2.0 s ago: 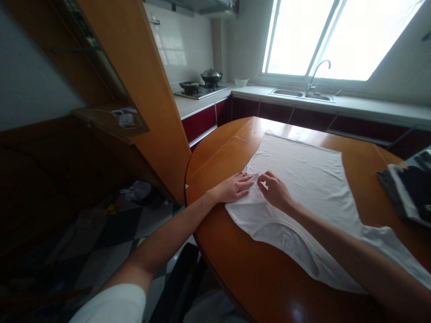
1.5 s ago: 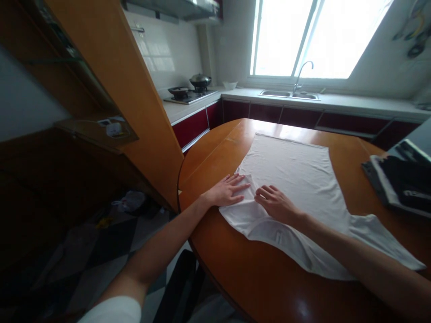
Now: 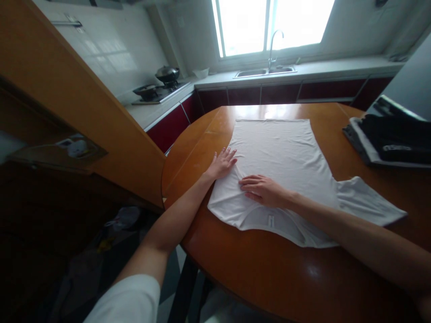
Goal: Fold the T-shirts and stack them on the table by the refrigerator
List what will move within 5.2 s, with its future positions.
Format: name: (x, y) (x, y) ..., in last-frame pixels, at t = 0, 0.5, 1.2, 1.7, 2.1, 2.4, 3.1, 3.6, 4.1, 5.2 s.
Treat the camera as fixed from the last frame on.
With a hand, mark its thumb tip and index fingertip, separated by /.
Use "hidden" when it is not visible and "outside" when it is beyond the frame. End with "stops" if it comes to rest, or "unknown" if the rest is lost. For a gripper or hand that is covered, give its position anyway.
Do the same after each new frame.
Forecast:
white T-shirt: (276, 170) (276, 170) (276, 170) (276, 169) (275, 170) (274, 168) (269, 170) (270, 168) (272, 170) (273, 162)
left hand: (236, 159)/(236, 151) (224, 161)/(222, 164) (221, 164)/(220, 166) (235, 166)/(235, 169) (236, 163)/(240, 165) (236, 163)/(240, 163) (241, 166)/(242, 165) (241, 162)/(243, 161) (243, 163)/(245, 162) (296, 192)/(295, 195)
right hand: (246, 195)/(239, 193) (246, 195)/(239, 193) (246, 195)/(239, 192) (247, 194)/(239, 192) (247, 194)/(239, 191) (247, 194)/(240, 192) (368, 186)/(365, 181) (385, 206)/(396, 210) (334, 185)/(330, 172) (337, 174)/(324, 174)

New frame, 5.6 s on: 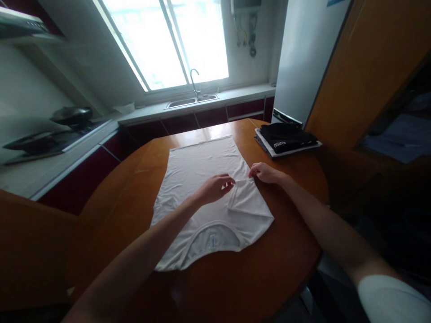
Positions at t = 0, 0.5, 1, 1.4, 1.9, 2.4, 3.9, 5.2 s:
white T-shirt: (205, 181) (205, 178) (205, 180) (205, 182) (208, 197) (207, 192) stops
left hand: (232, 188)/(235, 188) (241, 178)/(240, 177) (235, 197)/(240, 193) (231, 206)/(232, 208) (233, 187)/(241, 176) (186, 190)/(188, 180) (175, 195)/(178, 187) (189, 205)/(185, 192)
right hand: (258, 174)/(249, 178) (253, 176)/(251, 180) (249, 177)/(251, 180) (250, 178)/(251, 181) (253, 176)/(253, 178) (236, 188)/(238, 175) (243, 183)/(245, 176) (231, 199)/(235, 182)

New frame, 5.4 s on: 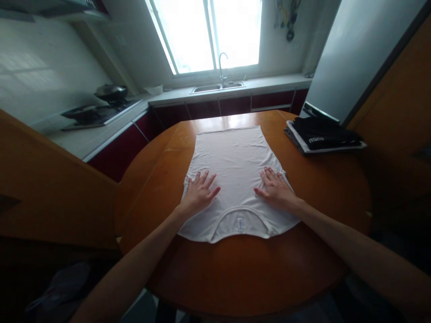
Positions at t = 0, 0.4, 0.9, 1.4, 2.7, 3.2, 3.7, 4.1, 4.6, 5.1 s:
white T-shirt: (234, 178) (235, 178) (235, 178) (235, 178) (234, 178) (235, 178) (235, 180) (235, 180) (235, 182) (236, 189)
left hand: (218, 188)/(215, 175) (220, 189)/(215, 175) (223, 193)/(220, 178) (219, 186)/(217, 175) (202, 181)/(203, 182) (209, 220)/(217, 205) (189, 240)/(204, 236) (177, 235)/(193, 229) (177, 244)/(190, 239) (176, 237)/(182, 235)

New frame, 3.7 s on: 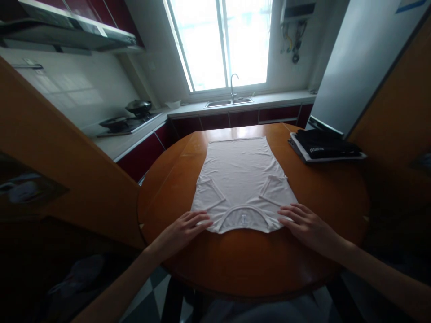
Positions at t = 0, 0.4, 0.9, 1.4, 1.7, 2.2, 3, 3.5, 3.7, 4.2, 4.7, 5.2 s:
white T-shirt: (240, 179) (241, 180) (241, 181) (241, 186) (239, 176) (238, 170) stops
left hand: (200, 228)/(213, 226) (190, 223)/(204, 219) (190, 229)/(201, 227) (190, 222)/(195, 222) (199, 181)/(198, 181) (204, 169)/(202, 169) (220, 178)/(221, 170) (225, 184)/(224, 174) (222, 181)/(220, 172) (215, 176)/(212, 169) (228, 184)/(227, 173) (231, 190)/(232, 177)
right hand: (289, 224)/(278, 223) (299, 218)/(289, 215) (304, 221)/(295, 220) (302, 202)/(300, 204) (281, 169)/(281, 168) (276, 161)/(276, 160) (268, 165)/(265, 161) (259, 174)/(262, 165) (261, 173)/(265, 165) (271, 164)/(275, 159) (253, 178)/(252, 168) (251, 184)/(251, 171)

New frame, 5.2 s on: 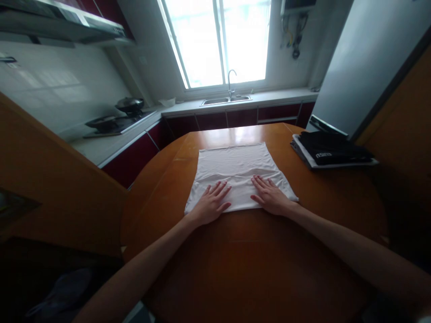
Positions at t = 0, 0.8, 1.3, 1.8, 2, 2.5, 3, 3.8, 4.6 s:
white T-shirt: (237, 178) (237, 179) (236, 181) (237, 226) (238, 227) (236, 199) (237, 196) stops
left hand: (229, 203)/(230, 188) (182, 218)/(195, 212) (184, 214)/(193, 213) (157, 272)/(168, 272) (145, 254)/(159, 254) (189, 184)/(188, 186) (191, 181)/(190, 183) (194, 179)/(191, 181) (229, 196)/(228, 185)
right hand: (252, 196)/(251, 180) (291, 204)/(281, 198) (296, 200)/(287, 200) (338, 239)/(333, 245) (331, 216)/(327, 221) (272, 171)/(272, 171) (273, 169)/(272, 169) (272, 168)/(272, 168) (266, 194)/(267, 181)

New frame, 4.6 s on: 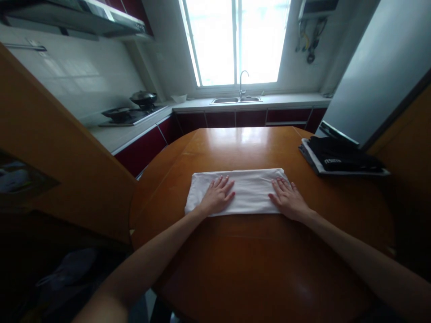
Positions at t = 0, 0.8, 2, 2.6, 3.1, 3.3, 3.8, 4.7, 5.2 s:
left hand: (234, 193)/(234, 182) (244, 184)/(243, 175) (201, 170)/(198, 171) (202, 170)/(201, 171) (203, 170)/(202, 170) (204, 166)/(203, 162) (232, 181)/(231, 172) (211, 170)/(205, 164) (249, 194)/(248, 181)
right hand: (270, 194)/(272, 182) (252, 182)/(255, 171) (278, 166)/(278, 165) (277, 167)/(277, 167) (277, 166)/(277, 165) (274, 163)/(275, 159) (257, 176)/(260, 168) (269, 169)/(274, 163) (271, 168)/(275, 163)

